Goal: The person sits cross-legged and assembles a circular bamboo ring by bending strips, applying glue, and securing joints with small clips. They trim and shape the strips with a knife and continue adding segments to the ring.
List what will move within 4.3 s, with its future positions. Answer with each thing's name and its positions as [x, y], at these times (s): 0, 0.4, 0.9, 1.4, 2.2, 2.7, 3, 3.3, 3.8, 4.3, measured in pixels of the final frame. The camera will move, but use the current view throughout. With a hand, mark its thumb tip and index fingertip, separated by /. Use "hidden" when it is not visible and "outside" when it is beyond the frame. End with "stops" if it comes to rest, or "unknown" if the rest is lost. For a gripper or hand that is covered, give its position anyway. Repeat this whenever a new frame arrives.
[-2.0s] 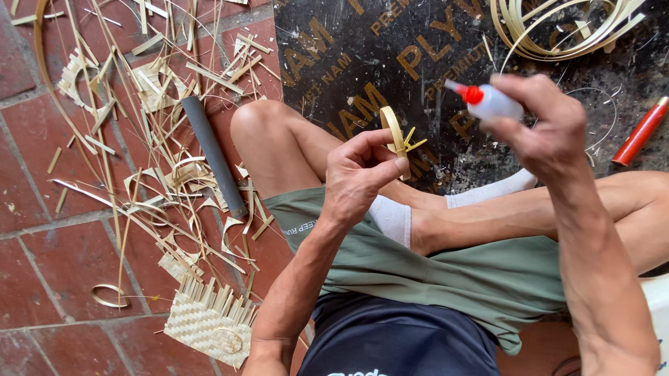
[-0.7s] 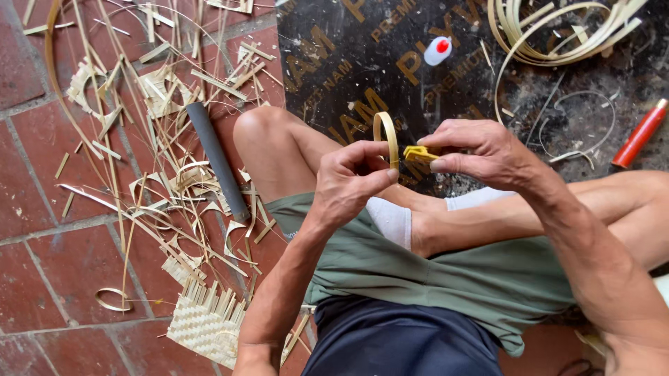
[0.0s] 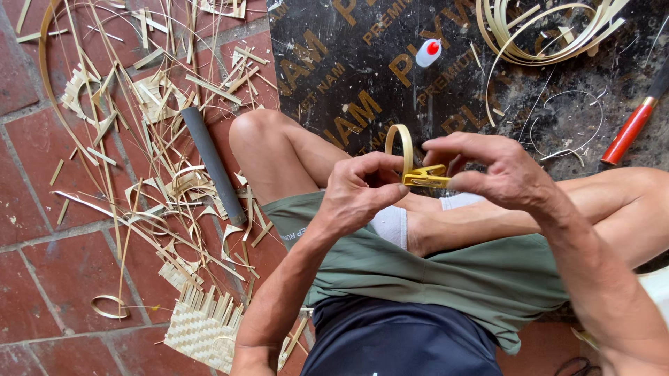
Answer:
bamboo strip ring: [399, 153] [413, 142] [417, 202] [426, 200] [407, 189] [403, 179] [408, 190] [414, 194] [413, 167] [397, 143]
yellow plastic clip: [425, 178] [439, 136] [412, 154] [414, 154] [403, 140] [405, 128] [421, 138] [426, 140] [406, 114] [405, 120]
left hand: [403, 188]/[408, 168] [409, 165]/[401, 150] [421, 179]/[428, 157] [413, 177]/[418, 157] [402, 161]/[403, 147] [401, 157]/[406, 133] [399, 179]/[418, 148] [405, 180]/[423, 150] [399, 144]/[402, 120] [397, 125]/[401, 120]
right hand: [453, 178]/[437, 150] [419, 169]/[431, 158] [442, 179]/[441, 167] [441, 169]/[449, 168] [425, 157]/[433, 171] [418, 159]/[425, 153] [449, 175]/[426, 199] [449, 178]/[433, 206] [458, 163]/[418, 183] [409, 134]/[415, 114]

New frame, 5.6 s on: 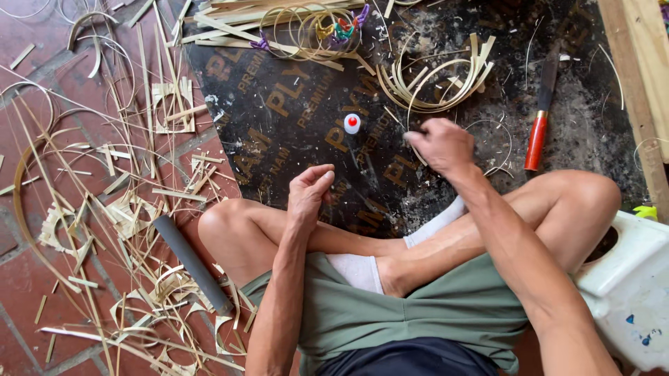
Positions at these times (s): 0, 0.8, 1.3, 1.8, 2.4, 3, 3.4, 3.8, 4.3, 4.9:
bamboo strip ring: [410, 115] [407, 224] [380, 250] [366, 257] [374, 256] [371, 259] [374, 245] [378, 243] [382, 252] [381, 249]
left hand: [331, 174]/[334, 169] [320, 188]/[328, 177] [342, 224]/[340, 210] [369, 266]/[368, 253] [375, 271]/[372, 254] [370, 287]/[380, 264] [371, 286]/[384, 258] [371, 267]/[383, 253] [380, 272]/[383, 262] [374, 279]/[381, 262]
right hand: [410, 136]/[425, 135] [424, 206]/[427, 200] [401, 216]/[398, 206] [412, 254]/[389, 249] [412, 260]/[387, 252] [401, 267]/[389, 246] [397, 260]/[392, 241] [393, 256]/[386, 234] [401, 259]/[387, 234] [398, 262]/[388, 239]

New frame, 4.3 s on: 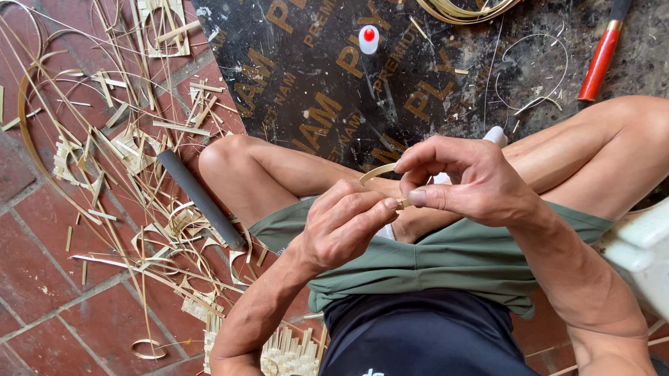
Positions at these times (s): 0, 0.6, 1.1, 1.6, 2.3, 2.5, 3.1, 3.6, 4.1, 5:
white glue bottle with red cap: [368, 40] [368, 40] [368, 40] [368, 40] [368, 40] [368, 40] [368, 40] [368, 40] [391, 86] [392, 105]
bamboo strip ring: [391, 185] [388, 181] [385, 163] [370, 174] [348, 176] [346, 173] [342, 177] [332, 118] [318, 108] [341, 112]
left hand: [390, 212]/[393, 199] [383, 219]/[391, 199] [391, 202]/[401, 181] [381, 184]/[366, 177] [352, 203]/[339, 192] [354, 203]/[346, 188] [351, 197]/[350, 186] [345, 132]/[338, 117] [336, 124]/[329, 108] [361, 129]/[354, 107]
right hand: [416, 198]/[402, 168] [413, 201]/[403, 174] [411, 188]/[401, 163] [384, 179]/[385, 167] [356, 195]/[357, 182] [356, 193]/[356, 170] [350, 190]/[344, 162] [373, 55]/[391, 20] [383, 111]/[387, 70] [394, 116]/[386, 88]

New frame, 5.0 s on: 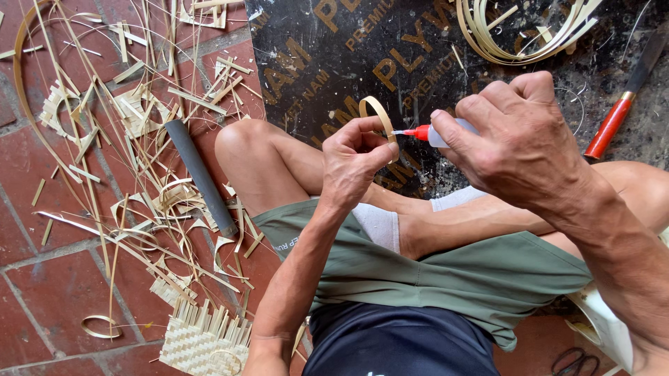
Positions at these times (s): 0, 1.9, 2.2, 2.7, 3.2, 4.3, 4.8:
white glue bottle with red cap: [443, 133] [427, 79] stops
bamboo strip ring: [377, 125] [353, 111] [365, 111] [414, 110] [420, 136] [394, 157] [389, 155]
yellow plastic clip: hidden hidden hidden outside [481, 111] [469, 114] [469, 114]
purple plastic clip: hidden hidden hidden hidden [519, 105] [533, 99] [533, 99]
left hand: [394, 146]/[390, 124] [349, 128]/[343, 107] [362, 130]/[356, 107] [413, 134]/[408, 111] [425, 155]/[423, 134] [400, 175]/[397, 155] [398, 175]/[398, 156]
right hand: [441, 143]/[443, 115] outside outside outside [498, 115]/[503, 90] [571, 88]/[570, 71] [544, 106]/[550, 90]

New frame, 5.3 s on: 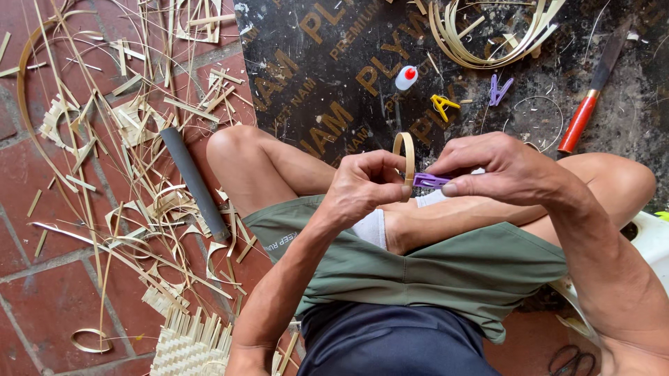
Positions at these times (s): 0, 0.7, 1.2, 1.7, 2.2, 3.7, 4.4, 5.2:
bamboo strip ring: [403, 163] [406, 164] [405, 177] [420, 230] [418, 208] [397, 194] [384, 188] outside
purple plastic clip: [431, 182] [424, 186] [426, 177] [425, 187] [404, 163] [404, 147] [387, 143] outside
left hand: [408, 190]/[411, 172] [408, 194]/[412, 182] [409, 186]/[405, 166] [423, 202]/[428, 184] [402, 183]/[403, 172] [391, 181]/[404, 153] [378, 169]/[389, 145] [327, 96]/[336, 91]
right hand: [448, 191]/[430, 174] [445, 199]/[429, 180] [447, 176]/[436, 172] [431, 160]/[414, 176] [435, 177]/[439, 177] [424, 169]/[421, 187] [417, 161]/[410, 185] outside

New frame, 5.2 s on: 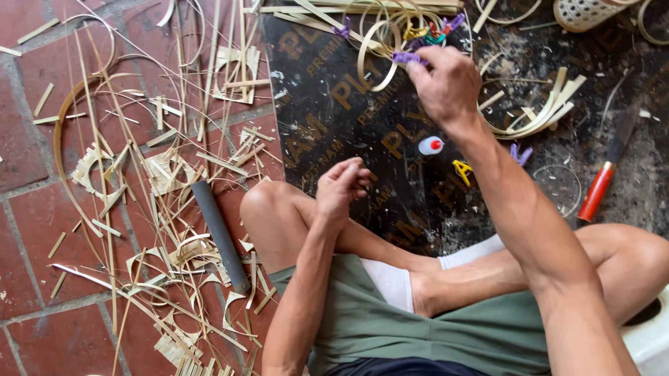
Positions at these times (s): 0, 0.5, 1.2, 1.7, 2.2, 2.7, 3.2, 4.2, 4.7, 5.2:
bamboo strip ring: [378, 55] [373, 36] [373, 36] [373, 36] hidden hidden hidden hidden hidden hidden
curved bamboo strip: hidden hidden [525, 136] [490, 248] [483, 256] [458, 281] [459, 291] [458, 293] [444, 290] [442, 288]
left hand: [357, 165]/[365, 159] [369, 176]/[375, 172] [372, 187]/[374, 194] [397, 205]/[410, 200] [376, 213]/[381, 202] [438, 298]/[438, 281] [446, 312]/[452, 296] [445, 316]/[456, 298] [434, 294]/[444, 285] [437, 294]/[434, 282]
right hand: [415, 62]/[417, 62] [492, 86]/[487, 88] [503, 140]/[508, 145] [472, 256]/[470, 251] [561, 262]/[553, 242] [480, 285]/[481, 275] [470, 304]/[473, 301] [469, 311]/[468, 300] [460, 291]/[459, 283] [450, 289]/[448, 283]

